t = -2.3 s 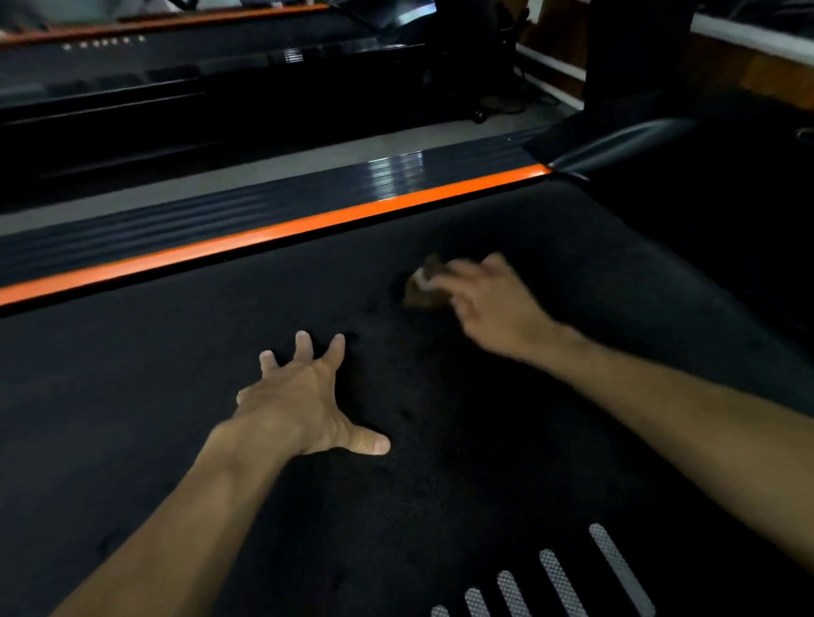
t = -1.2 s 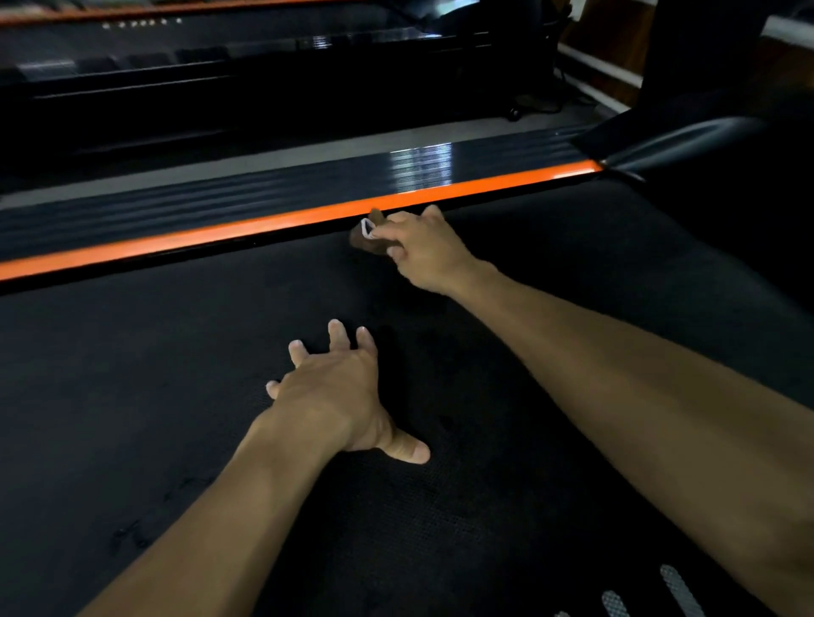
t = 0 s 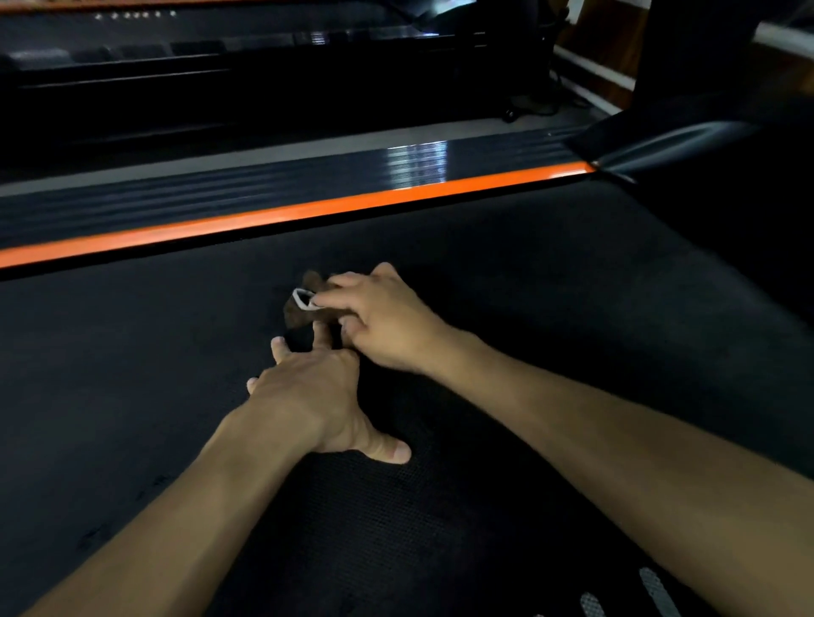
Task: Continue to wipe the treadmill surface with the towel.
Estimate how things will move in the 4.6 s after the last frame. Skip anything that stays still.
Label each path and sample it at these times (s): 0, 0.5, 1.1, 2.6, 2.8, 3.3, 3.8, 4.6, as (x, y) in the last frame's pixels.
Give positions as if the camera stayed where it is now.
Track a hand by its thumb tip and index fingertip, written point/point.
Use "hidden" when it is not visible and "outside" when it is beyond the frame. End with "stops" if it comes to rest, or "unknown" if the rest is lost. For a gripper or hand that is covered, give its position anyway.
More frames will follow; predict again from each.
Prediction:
small brown towel: (309, 303) (395, 363) outside (414, 293) (288, 422) (362, 324) (394, 290) (234, 318)
left hand: (404, 460)/(353, 330) (400, 460)/(351, 324) (403, 459)/(350, 325) (256, 415)/(269, 360) (255, 417)/(271, 360) (258, 419)/(264, 351) (257, 421)/(241, 347) (259, 424)/(241, 348)
right hand: (359, 310)/(324, 297) (439, 380)/(396, 358) outside (418, 316)/(403, 297) (319, 478)/(289, 460) (378, 339)/(366, 319) (402, 315)/(386, 300) (273, 341)/(249, 323)

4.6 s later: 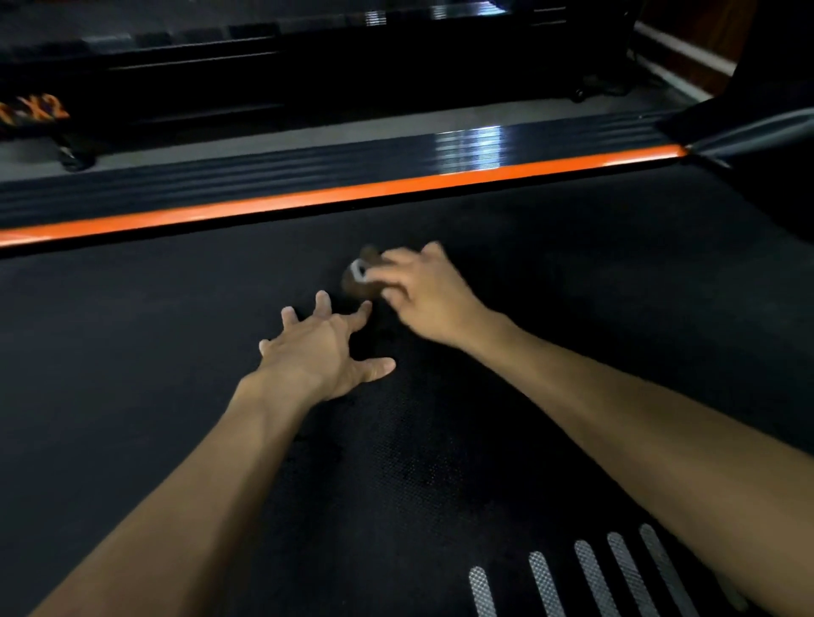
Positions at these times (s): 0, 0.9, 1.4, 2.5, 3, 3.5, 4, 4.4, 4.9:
small brown towel: (364, 275) (471, 191) (469, 195) (380, 603) (388, 583) (515, 417) (443, 485) outside outside
left hand: (393, 362)/(370, 300) (394, 361)/(373, 298) (391, 361)/(372, 299) (394, 362)/(367, 302) (361, 426)/(358, 359) (331, 483)/(343, 413) (339, 482)/(349, 405) (357, 447)/(359, 384) (349, 441)/(351, 379)
right hand: (395, 296)/(375, 281) (476, 206)/(475, 199) (480, 210)/(470, 197) outside/(366, 596) (438, 607)/(383, 578) (529, 448)/(496, 410) (496, 490)/(457, 467) outside outside

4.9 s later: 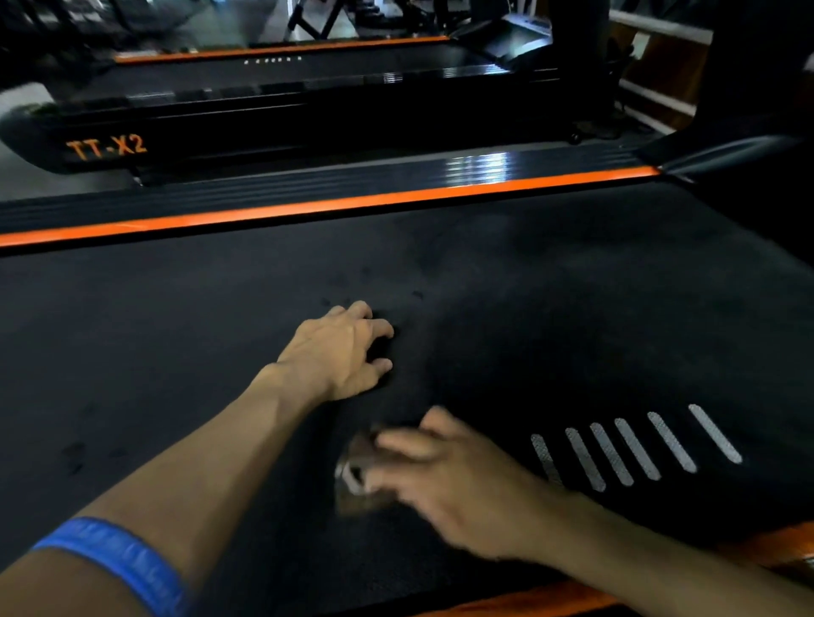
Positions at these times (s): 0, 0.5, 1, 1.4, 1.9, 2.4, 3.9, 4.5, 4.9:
small brown towel: (362, 475) (423, 338) (438, 259) (394, 279) (341, 373) (358, 344) (420, 217) (368, 216) (415, 210)
left hand: (393, 358)/(393, 319) (359, 337)/(364, 304) (352, 344)/(334, 294) (313, 331)/(323, 276) (311, 332)/(328, 282) (312, 332)/(330, 281) (313, 334)/(322, 276) stops
right hand: (405, 500)/(367, 481) (441, 379)/(411, 359) (454, 273)/(441, 261) (414, 287)/(392, 275) (377, 361)/(347, 348) (385, 357)/(357, 344) (417, 238)/(414, 226) (368, 237)/(357, 225) (416, 229)/(412, 215)

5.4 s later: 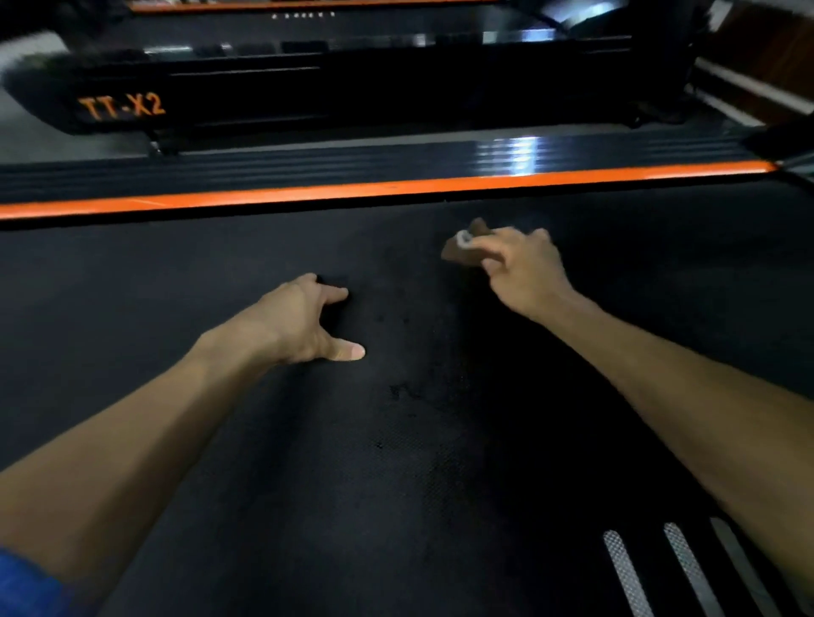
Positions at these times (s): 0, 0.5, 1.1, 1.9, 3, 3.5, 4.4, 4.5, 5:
small brown towel: (466, 244) (355, 438) (429, 466) outside (399, 534) (362, 409) (316, 405) (248, 540) (329, 322)
left hand: (364, 351)/(346, 285) (312, 365)/(307, 326) (290, 382)/(283, 341) (292, 388)/(288, 346) (289, 390)/(289, 344) (287, 393)/(289, 346) (270, 390)/(290, 345) (266, 386)/(289, 344) (267, 354)/(280, 324)
right hand: (484, 262)/(463, 245) (421, 420)/(380, 403) (497, 458)/(449, 435) outside (405, 478)/(404, 402) (401, 420)/(377, 385) (332, 457)/(315, 416) (300, 568)/(257, 531) (341, 354)/(323, 331)

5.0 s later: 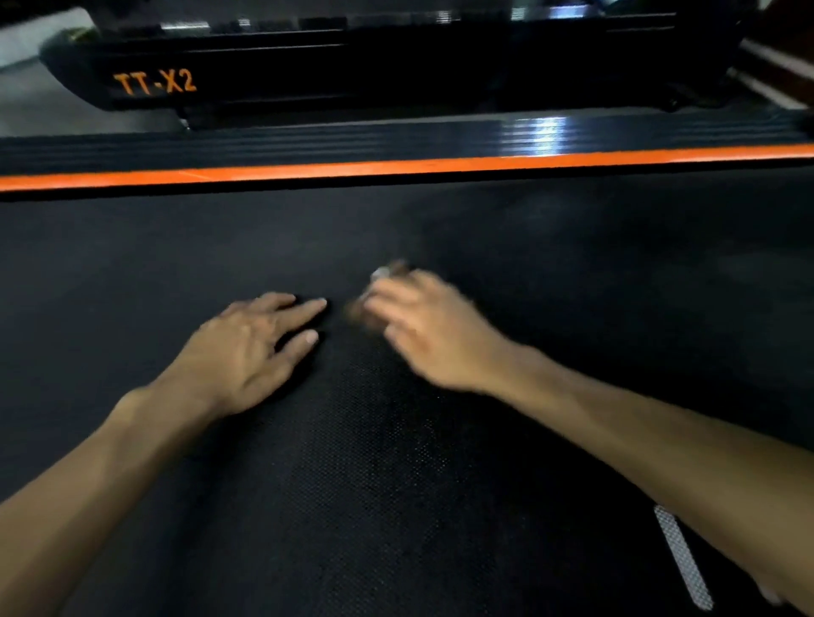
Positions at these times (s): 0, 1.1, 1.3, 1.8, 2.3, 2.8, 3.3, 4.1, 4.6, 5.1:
small brown towel: (376, 295) (393, 191) (326, 201) (341, 316) (490, 288) (464, 294) (237, 575) (327, 369) (337, 281) (153, 545)
left hand: (320, 323)/(327, 296) (313, 325)/(313, 300) (311, 324)/(315, 297) (311, 324)/(315, 293) (289, 357)/(303, 325) (240, 508)/(253, 436) (159, 515)/(175, 414) (91, 536)/(125, 449) (118, 430)/(125, 374) (156, 406)/(164, 360)
right hand: (388, 326)/(369, 304) (368, 207)/(365, 198) (357, 219)/(345, 214) (365, 347)/(331, 330) (495, 333)/(461, 307) (487, 307)/(460, 288) (319, 544)/(260, 541) (330, 407)/(306, 375) (353, 295)/(338, 277) (217, 544)/(151, 537)

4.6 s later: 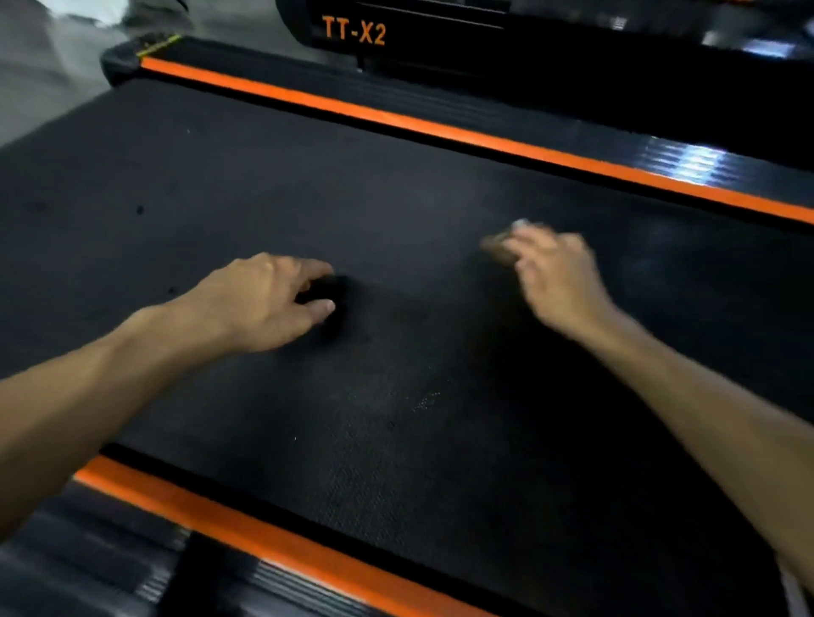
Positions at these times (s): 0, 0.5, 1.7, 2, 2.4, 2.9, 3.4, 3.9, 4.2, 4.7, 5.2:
small brown towel: (507, 243) (332, 387) (406, 221) (510, 166) (431, 167) (313, 314) (248, 361) (425, 269) (249, 371) (333, 357) (328, 351)
left hand: (331, 294)/(336, 257) (353, 289)/(361, 258) (327, 312)/(354, 268) (326, 323)/(355, 279) (318, 319)/(351, 275) (271, 294)/(291, 288) (232, 290)/(252, 268) (214, 318)/(243, 294) (255, 326)/(282, 325) (308, 361)/(304, 351) (305, 328)/(322, 255)
right hand: (520, 259)/(504, 241) (375, 407)/(335, 380) (420, 248)/(398, 228) (508, 180)/(516, 172) (443, 184)/(432, 168) (348, 328)/(315, 307) (272, 420)/(235, 376) (414, 312)/(402, 274) (250, 403)/(217, 360) (373, 349)/(352, 281) (373, 365)/(409, 409)

